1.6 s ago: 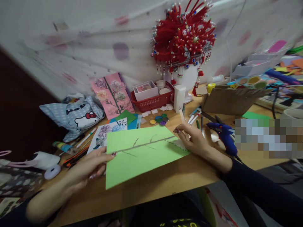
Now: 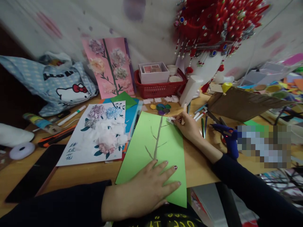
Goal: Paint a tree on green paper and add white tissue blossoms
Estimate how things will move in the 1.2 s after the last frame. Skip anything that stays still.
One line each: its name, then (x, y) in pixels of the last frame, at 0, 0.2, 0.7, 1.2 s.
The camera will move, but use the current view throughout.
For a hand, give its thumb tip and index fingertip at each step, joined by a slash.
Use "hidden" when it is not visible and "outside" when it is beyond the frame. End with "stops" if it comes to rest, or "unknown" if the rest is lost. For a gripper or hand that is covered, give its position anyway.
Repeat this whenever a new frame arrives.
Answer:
light green paper with painted tree: (155, 151) (155, 152) (158, 152) (161, 162)
left hand: (170, 202)/(180, 184) (169, 202)/(179, 184) (174, 208)/(182, 183) (163, 149)/(166, 142)
right hand: (175, 121)/(178, 121) (174, 120)/(177, 120) (182, 123)/(179, 128) (181, 125)/(174, 122)

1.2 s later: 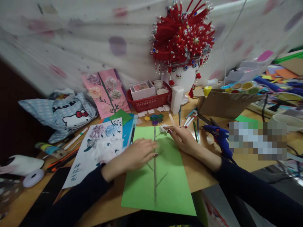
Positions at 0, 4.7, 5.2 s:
thin wooden stick: (172, 120) (177, 125) (178, 135)
left hand: (156, 157)/(160, 150) (150, 184)/(164, 179) (143, 173)/(146, 155)
right hand: (170, 132)/(165, 130) (177, 136)/(177, 131) (226, 143)/(232, 145)

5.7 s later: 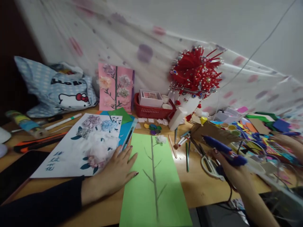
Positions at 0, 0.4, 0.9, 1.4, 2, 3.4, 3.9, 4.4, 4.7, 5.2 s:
blue hot glue gun: (223, 150) (159, 135) (155, 137) (153, 138) (153, 138) (155, 139) (156, 139) (156, 140) (155, 139) (154, 138)
left hand: (137, 172)/(137, 156) (137, 168)/(137, 155) (136, 167)/(136, 155) (135, 168)/(135, 155) (135, 168)/(136, 155) (135, 168)/(136, 155) (134, 168)/(136, 155) (134, 167)/(135, 160) (133, 168)/(135, 163) (132, 168)/(135, 164)
right hand: (211, 151)/(209, 154) (153, 133)/(161, 144) (148, 138)/(158, 145) (147, 139)/(157, 147) (148, 139)/(157, 147) (150, 140)/(158, 148) (149, 140)/(157, 150) (148, 142)/(156, 149) (147, 141)/(156, 147) (147, 139)/(154, 146)

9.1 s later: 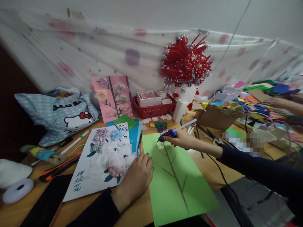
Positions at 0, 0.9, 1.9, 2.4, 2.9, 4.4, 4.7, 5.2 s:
right hand: (163, 138)/(169, 142) (164, 140)/(169, 143) (164, 141)/(169, 144) (164, 139)/(173, 148) (160, 139)/(167, 147) (172, 139)/(174, 147) stops

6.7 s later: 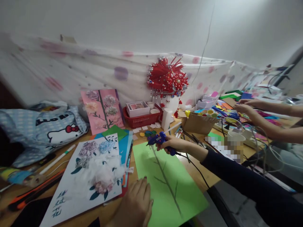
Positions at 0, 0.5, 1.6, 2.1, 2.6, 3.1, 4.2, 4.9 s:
blue hot glue gun: (159, 139) (153, 138) (151, 140) (152, 139) (152, 139) (154, 139) (155, 140) (156, 140)
left hand: (148, 199)/(151, 186) (146, 189)/(149, 179) (142, 175)/(142, 165) (142, 175)/(142, 165) (142, 175)/(142, 164) (142, 175)/(142, 165) (142, 176)/(142, 164) (140, 174)/(140, 163)
right hand: (159, 149)/(159, 147) (150, 145)/(156, 147) (148, 147)/(151, 147) (149, 147)/(152, 145) (149, 145)/(154, 145) (151, 145)/(156, 146) (152, 146)/(157, 147) (154, 148)/(156, 145)

